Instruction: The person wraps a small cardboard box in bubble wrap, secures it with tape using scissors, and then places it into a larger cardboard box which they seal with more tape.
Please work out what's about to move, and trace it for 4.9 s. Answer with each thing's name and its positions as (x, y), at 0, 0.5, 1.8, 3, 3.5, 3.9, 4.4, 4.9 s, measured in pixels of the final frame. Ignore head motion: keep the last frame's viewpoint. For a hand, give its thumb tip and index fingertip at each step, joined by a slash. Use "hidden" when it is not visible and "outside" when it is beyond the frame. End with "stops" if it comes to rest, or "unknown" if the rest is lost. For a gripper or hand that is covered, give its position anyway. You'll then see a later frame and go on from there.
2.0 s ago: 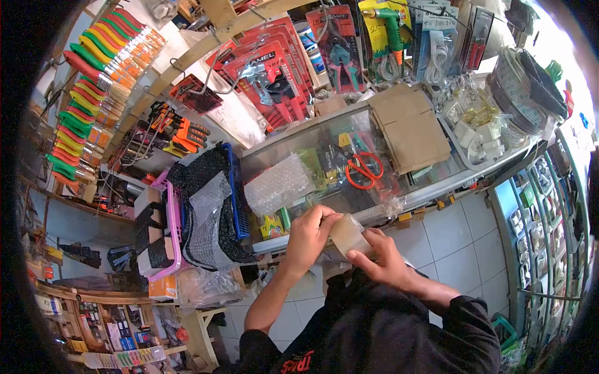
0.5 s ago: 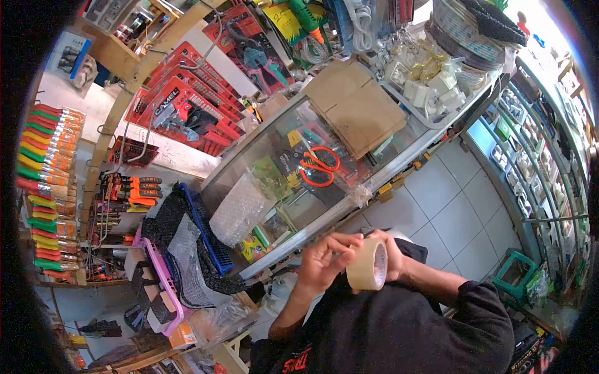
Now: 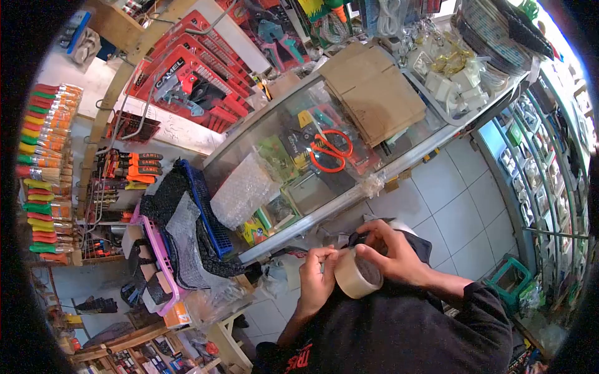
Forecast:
roll of clear packing tape: (358, 272) (353, 281) (360, 281) (353, 287) (352, 284) (352, 282) (356, 283) (352, 289)
orange-handled scissors: (326, 149) (326, 149) (326, 149) (315, 158) (316, 150) (388, 185) (412, 252) (390, 260)
left hand: (336, 253)/(329, 250) (345, 263)/(342, 260) (360, 264)/(354, 246) (347, 267)/(341, 269) (341, 264)/(337, 262) (344, 259)/(340, 259) (349, 259)/(344, 259) (344, 268)/(338, 268)
right hand: (360, 248)/(363, 246) (360, 271)/(351, 257) (369, 261)/(366, 254) (316, 147)/(317, 137) (320, 150)/(318, 135) (393, 197)/(375, 171) (409, 275)/(405, 239) (389, 285)/(386, 250)

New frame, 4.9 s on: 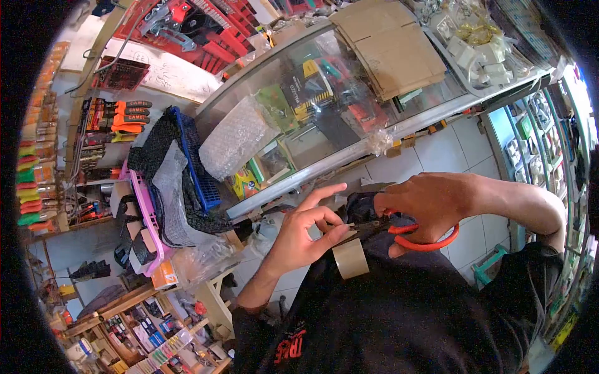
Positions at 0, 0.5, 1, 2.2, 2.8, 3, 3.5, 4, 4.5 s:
roll of clear packing tape: (350, 257) (352, 259) (354, 256) (356, 249) (353, 220) (329, 160) (315, 129) (301, 129) (301, 129)
orange-handled scissors: (398, 228) (398, 229) (401, 225) (430, 195) (340, 111) (331, 107) (335, 102) (343, 95) (343, 95)
short strip of clear tape: hidden hidden hidden (348, 196) hidden hidden hidden (289, 141) (268, 174)
left hand: (343, 231)/(336, 231) (346, 233)/(338, 232) (347, 228)/(341, 226) (345, 216)/(347, 215) (367, 245)/(342, 171) (351, 176)/(310, 109) (330, 133)/(296, 83) (299, 226)/(290, 138) (266, 201)/(236, 169)
right hand: (394, 258)/(392, 216) (393, 259)/(396, 219) (398, 257)/(399, 214) (431, 237)/(425, 177) (344, 102)/(348, 96) (335, 99)/(337, 90) (338, 92)/(338, 80) (304, 142)/(299, 123) (277, 178)/(289, 162)

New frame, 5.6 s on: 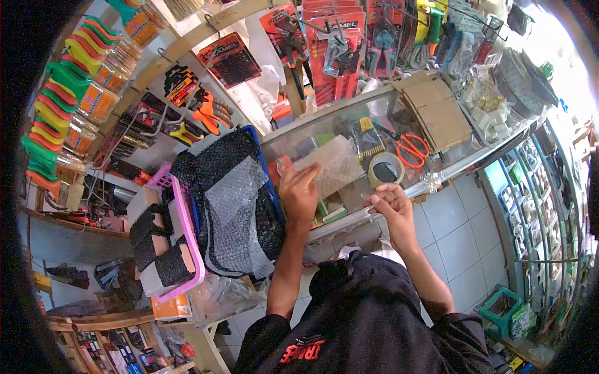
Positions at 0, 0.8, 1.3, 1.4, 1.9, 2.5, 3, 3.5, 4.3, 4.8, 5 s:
small box in clear bubble wrap: (329, 166) (343, 189) (338, 195) (339, 196) (338, 190) (329, 191) (332, 189) stops
short strip of clear tape: (366, 197) (343, 164) (329, 178) (330, 180) hidden hidden hidden hidden hidden hidden hidden
left hand: (313, 180)/(316, 166) (325, 185)/(324, 178) (325, 188)/(325, 179) (325, 188)/(325, 179) (337, 206)/(325, 184) (357, 211)/(341, 181) (359, 212)/(342, 187) (353, 213)/(343, 190) (353, 216)/(344, 190) (353, 218)/(345, 189) (353, 221)/(347, 190)
right hand: (374, 198)/(377, 188) (349, 163)/(329, 140) (346, 180)/(328, 168) (349, 182)/(329, 169) (357, 191)/(335, 158) (356, 200)/(343, 159) (367, 171)/(352, 170) (358, 165)/(348, 175) (352, 158)/(344, 173) (365, 155)/(356, 150) (351, 172)/(341, 163)

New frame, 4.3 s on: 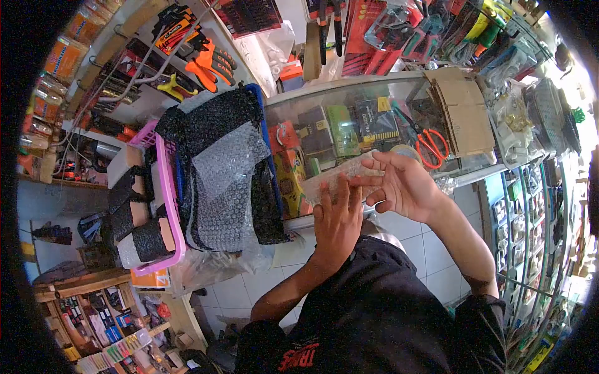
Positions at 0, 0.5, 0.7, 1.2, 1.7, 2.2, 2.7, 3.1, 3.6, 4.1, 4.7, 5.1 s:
small box in clear bubble wrap: (343, 180) (347, 179) (345, 181) (342, 183) (343, 182) (352, 183) (362, 178) (358, 174) (375, 189) (349, 201) (194, 179) (122, 194)
left hand: (359, 209)/(356, 180) (359, 212)/(358, 180) (359, 216)/(360, 181) (345, 220)/(361, 191) (334, 219)/(362, 197) (346, 213)/(347, 172) (350, 211)/(350, 179) (353, 201)/(337, 173) (344, 193)/(358, 183) (313, 218)/(332, 201) (170, 256)/(139, 245) (173, 245)/(148, 235)
right hand: (379, 150)/(366, 166) (396, 152)/(385, 142) (369, 163)/(359, 150) (366, 169)/(356, 157) (374, 201)/(362, 180) (382, 198)/(370, 189) (393, 193)/(396, 178) (421, 186)/(423, 171) (402, 195)/(392, 174) (379, 219)/(362, 184) (194, 164)/(195, 172) (126, 195)/(110, 173)

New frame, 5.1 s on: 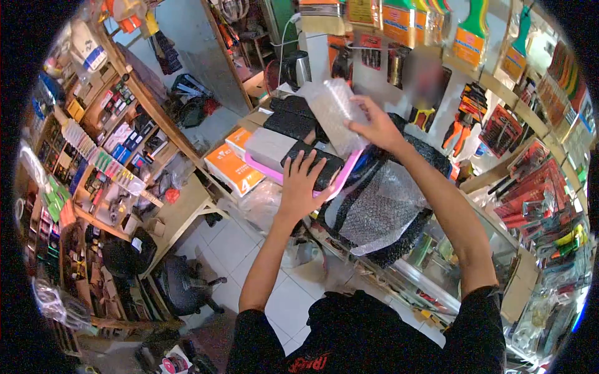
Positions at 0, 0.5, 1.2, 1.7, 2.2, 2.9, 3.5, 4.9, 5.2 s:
small box in clear bubble wrap: (337, 117) (320, 134) (319, 133) (332, 141) stops
small folding brown cardboard box: (518, 293) (518, 293) (518, 293) (518, 293) (518, 293) (513, 297) (516, 302) (496, 318) (486, 316)
left hand: (332, 187)/(322, 159) (330, 186)/(321, 160) (333, 190)/(321, 160) (355, 249)/(350, 225) (449, 316)/(461, 298) (475, 336)/(487, 322) (480, 335)/(493, 320) (482, 344)/(494, 309) (477, 342)/(483, 295)
right hand: (347, 124)/(352, 98) (333, 153)/(325, 129) (316, 155)/(318, 136) (432, 273)/(427, 255) (505, 319)/(510, 315) (512, 313)/(521, 318) (519, 321)/(516, 323) (503, 340)/(510, 332) (495, 331)/(503, 320)

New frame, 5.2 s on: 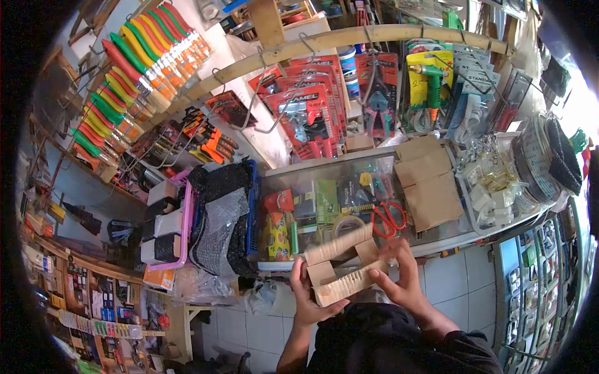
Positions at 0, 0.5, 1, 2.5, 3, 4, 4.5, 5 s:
roll of clear packing tape: (349, 228) (349, 228) (349, 228) (349, 228) (349, 228) (349, 232) (351, 260) (352, 296)
small folding brown cardboard box: (345, 266) (315, 285) (298, 272) (276, 272) (275, 249) (285, 214) stops
left hand: (348, 302)/(300, 256) (312, 308)/(281, 263) (305, 298)/(285, 255) (274, 300)/(276, 268) (278, 273)/(268, 249) (288, 233)/(268, 218) (289, 262)/(292, 249) (304, 278)/(335, 257)
right hand: (371, 276)/(378, 255) (335, 282)/(331, 258) (315, 274)/(310, 257) (289, 266)/(289, 256) (306, 252)/(306, 239) (343, 252)/(343, 241) (350, 280)/(349, 273) (373, 305)/(355, 289)

